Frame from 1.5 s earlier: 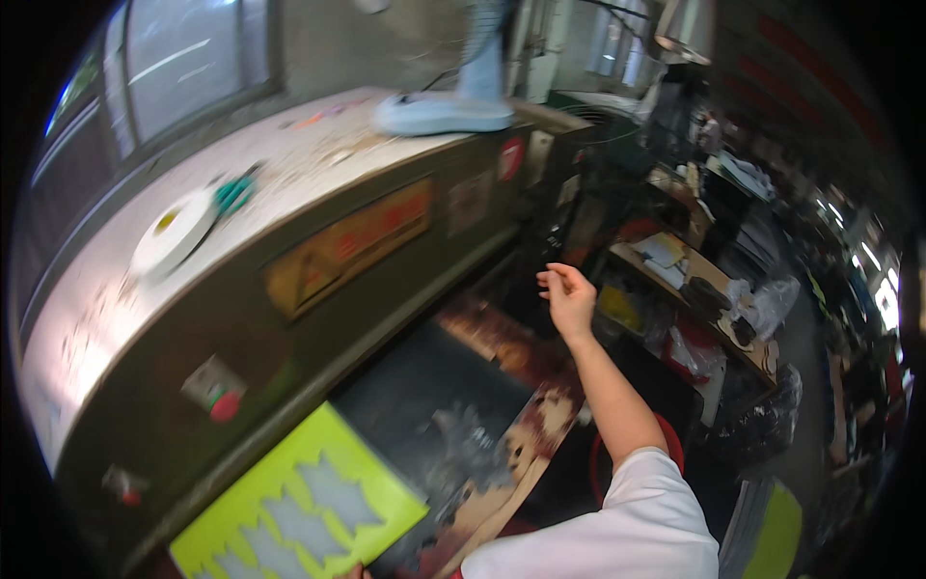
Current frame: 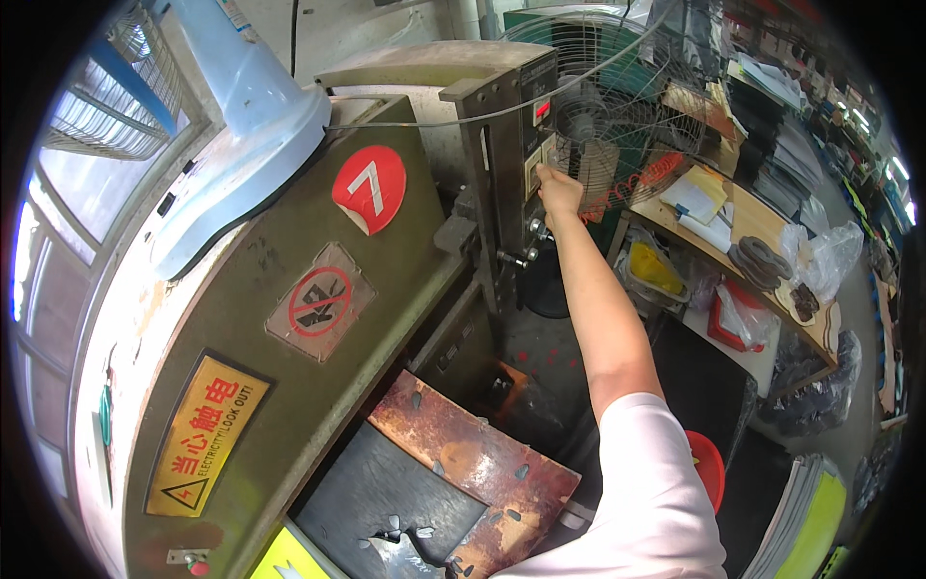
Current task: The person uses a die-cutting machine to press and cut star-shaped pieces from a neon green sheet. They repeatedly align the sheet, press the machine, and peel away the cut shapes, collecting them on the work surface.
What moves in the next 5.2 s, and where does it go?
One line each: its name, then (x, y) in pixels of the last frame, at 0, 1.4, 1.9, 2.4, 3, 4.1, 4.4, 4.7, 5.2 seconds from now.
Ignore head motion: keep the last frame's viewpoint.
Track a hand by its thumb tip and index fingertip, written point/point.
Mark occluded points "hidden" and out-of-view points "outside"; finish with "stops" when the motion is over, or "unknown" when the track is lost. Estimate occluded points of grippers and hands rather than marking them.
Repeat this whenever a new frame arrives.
neon green sheet: (287, 560) (287, 560) (287, 560) outside (329, 578) (322, 576) outside (320, 561) (314, 543)
star-shaped metal cutting die: (405, 553) (405, 553) (405, 553) (405, 553) (461, 535) outside outside stops
red-brown wooden sliding board: (441, 485) (441, 485) (441, 485) (441, 485) (441, 485) (441, 485) (441, 485) (345, 573) (354, 527)
right hand: (539, 166)/(540, 168) (202, 523)/(199, 511) (213, 522)/(217, 506) (269, 548)/(265, 538) (475, 571)/(468, 546) outside outside (186, 509)/(193, 487) (283, 498)/(289, 487)

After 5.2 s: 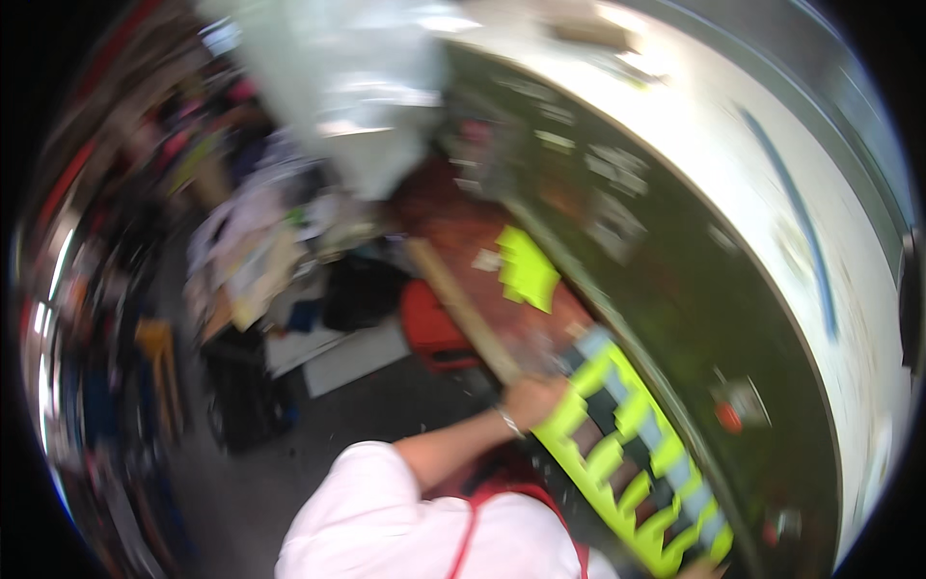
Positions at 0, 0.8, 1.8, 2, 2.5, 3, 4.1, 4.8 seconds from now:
neon green sheet: (637, 456) (631, 451) (637, 446) (639, 444) (646, 435) (653, 467) (625, 461) (631, 441)
star-shaped metal cutting die: (603, 378) (604, 361) (644, 390) (649, 392) (649, 392) (649, 392) (669, 456) hidden
red-brown wooden sliding board: (579, 384) (565, 387) (592, 393) (600, 400) (636, 408) (629, 447) (602, 438) (627, 420)
left hand: (556, 391)/(549, 392) (505, 416)/(496, 417) (502, 413)/(497, 414) (517, 398)/(512, 400) (576, 335)/(564, 341) (540, 385)/(530, 389) (485, 429)/(479, 430) (558, 341)/(549, 340)
right hand: (724, 550)/(728, 559) (573, 397)/(628, 372) (612, 415)/(670, 398) (717, 439)/(757, 449) (776, 451)/(807, 477) (724, 562)/(721, 566) (637, 483)/(698, 474) (787, 433)/(817, 474)

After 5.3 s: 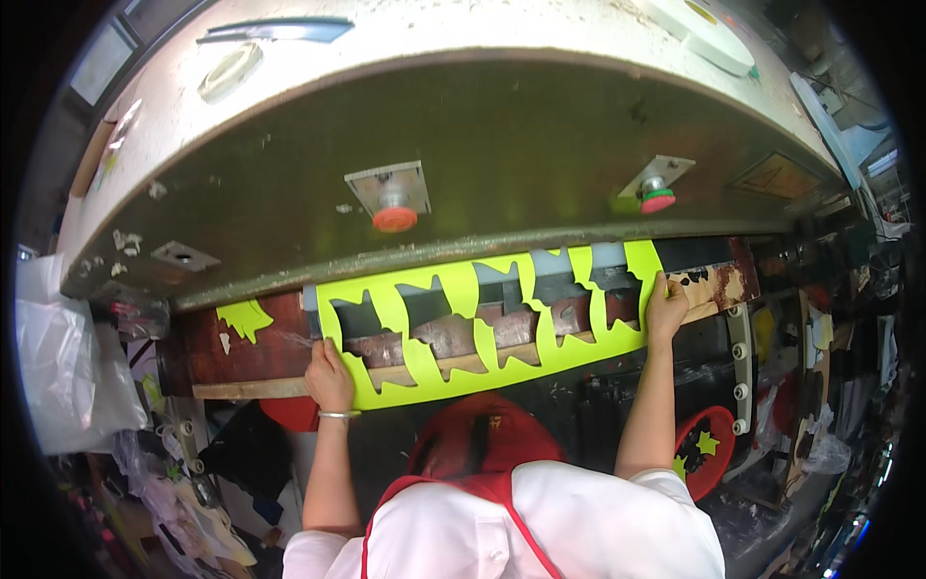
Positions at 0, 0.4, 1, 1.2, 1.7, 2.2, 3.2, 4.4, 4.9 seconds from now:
neon green sheet: (489, 311) (498, 356) (506, 378) (505, 376) (507, 355) (495, 336) (496, 363) (478, 336) (480, 301)
star-shaped metal cutting die: hidden (491, 304) (577, 356) (631, 341) (578, 299) (578, 313) (575, 341) hidden hidden
red-brown wooden sliding board: (463, 330) (468, 363) (470, 376) (473, 372) (473, 371) (467, 352) (469, 372) (458, 347) (467, 312)
left hand: (329, 343)/(331, 354) (346, 422)/(349, 427) (376, 483)/(374, 483) (373, 476)/(371, 477) (353, 433)/(354, 435) (318, 356)/(321, 364) (348, 458)/(351, 452) (300, 344)/(299, 341) (295, 327)/(304, 334)
right hand: (661, 279)/(662, 288) (547, 336)/(586, 289) (586, 398)/(611, 343) (612, 386)/(660, 340) (623, 275)/(692, 245) (622, 230)/(700, 218) (569, 374)/(618, 324) (602, 200)/(688, 189) (647, 263)/(652, 266)

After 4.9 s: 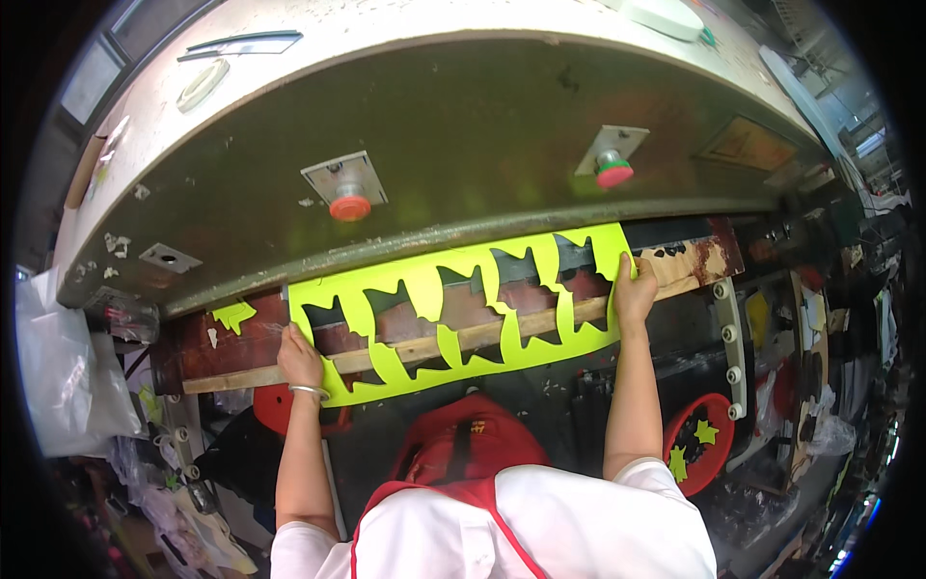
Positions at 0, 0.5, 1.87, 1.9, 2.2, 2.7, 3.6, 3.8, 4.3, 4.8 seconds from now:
neon green sheet: (463, 304) (459, 341) (471, 285) (471, 285) (470, 285) (477, 283) (491, 279) (491, 271) (486, 283) (472, 295)
star-shaped metal cutting die: hidden (578, 299) (686, 295) stops
red-brown wooden sliding board: (456, 316) (438, 343) (452, 297) stops
bunch of green star cutouts: hidden hidden (603, 297) (603, 297) (603, 297) (603, 297) (568, 271) (393, 144) (225, 357) (225, 357)
left hand: (291, 332)/(300, 339) (294, 406)/(306, 396) (559, 331)/(590, 359) (560, 332)/(588, 360) (555, 341)/(567, 365) (552, 333)/(557, 362) (603, 229)/(571, 242) (424, 60)/(409, 112) (524, 368)/(507, 354) (549, 373)/(536, 306)
right hand: (626, 262)/(632, 265) (576, 347)/(612, 299) (633, 331)/(621, 329) (634, 330)/(621, 330) (631, 324)/(607, 324) unknown

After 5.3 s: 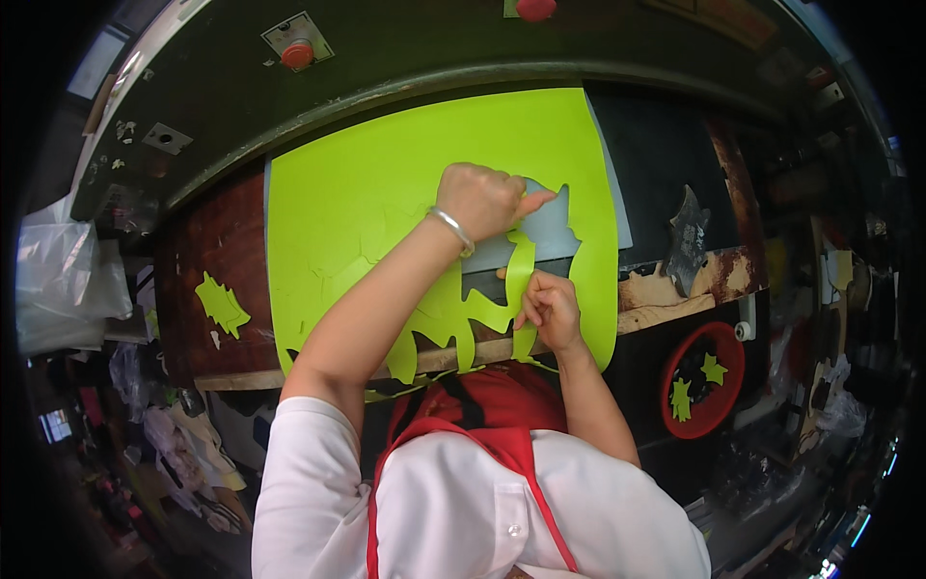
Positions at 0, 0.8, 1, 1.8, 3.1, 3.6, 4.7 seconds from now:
neon green sheet: (434, 246) (439, 221) (436, 220) (431, 230) (396, 251) (419, 233) (439, 229)
bunch of green star cutouts: (485, 232) (411, 192) (417, 199) (411, 249) (221, 290) (226, 300) (226, 300)
bunch of green star cutouts: (407, 273) (407, 273) (407, 273) (407, 273) (407, 273) (407, 273) (346, 227)
left hand: (532, 195)/(496, 198) (352, 132)/(359, 168) (361, 148)/(368, 181) (412, 181)/(414, 154) (207, 305)/(214, 296) (383, 306)/(372, 276) (294, 199)/(308, 195)
right hand: (536, 288)/(531, 303) (504, 312)/(521, 312) (500, 265)/(515, 264) (409, 250)/(411, 248) (470, 298)/(477, 292) (437, 266)/(445, 290) (454, 291)/(461, 283)

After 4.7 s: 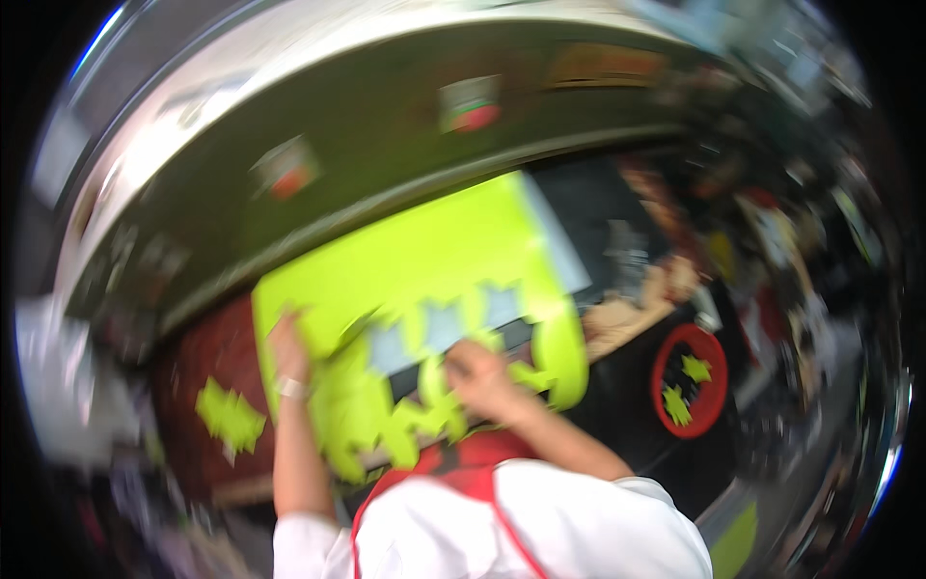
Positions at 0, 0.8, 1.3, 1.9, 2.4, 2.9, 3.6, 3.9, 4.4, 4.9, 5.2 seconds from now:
neon green sheet: (420, 318) (388, 338) (377, 339) (375, 353) (372, 345) (372, 345) (370, 344) (379, 339) (353, 347) (359, 338) (378, 330)
bunch of green star cutouts: (333, 333) (396, 360) (422, 397) (214, 422) (206, 422) (206, 422) hidden hidden hidden hidden hidden
bunch of green star cutouts: (349, 402) (349, 402) (349, 402) (349, 402) (359, 399) (152, 367) (205, 425) stops
bunch of green star cutouts: (301, 416) (301, 416) (301, 416) (301, 416) (301, 416) (301, 416) (317, 405) (211, 370) (243, 388) (335, 424) (346, 446)
left hand: (280, 314)/(291, 309) (345, 345)/(331, 324) (354, 364)/(349, 335) (216, 420)/(212, 426) (369, 404)/(352, 383) (153, 398)/(156, 379) (321, 404)/(309, 398) (163, 360)/(188, 370) (193, 388)/(215, 394) (274, 369)/(269, 354) (306, 368)/(302, 351)
right hand: (446, 369)/(450, 361) (383, 334)/(392, 336) (447, 360)/(441, 364) (406, 409)/(414, 400) (395, 367)/(396, 405) (388, 422)/(392, 405) (355, 423)/(363, 430) (362, 455)/(378, 450) (341, 430)/(346, 428) (314, 402)/(315, 404) (335, 428)/(338, 427)

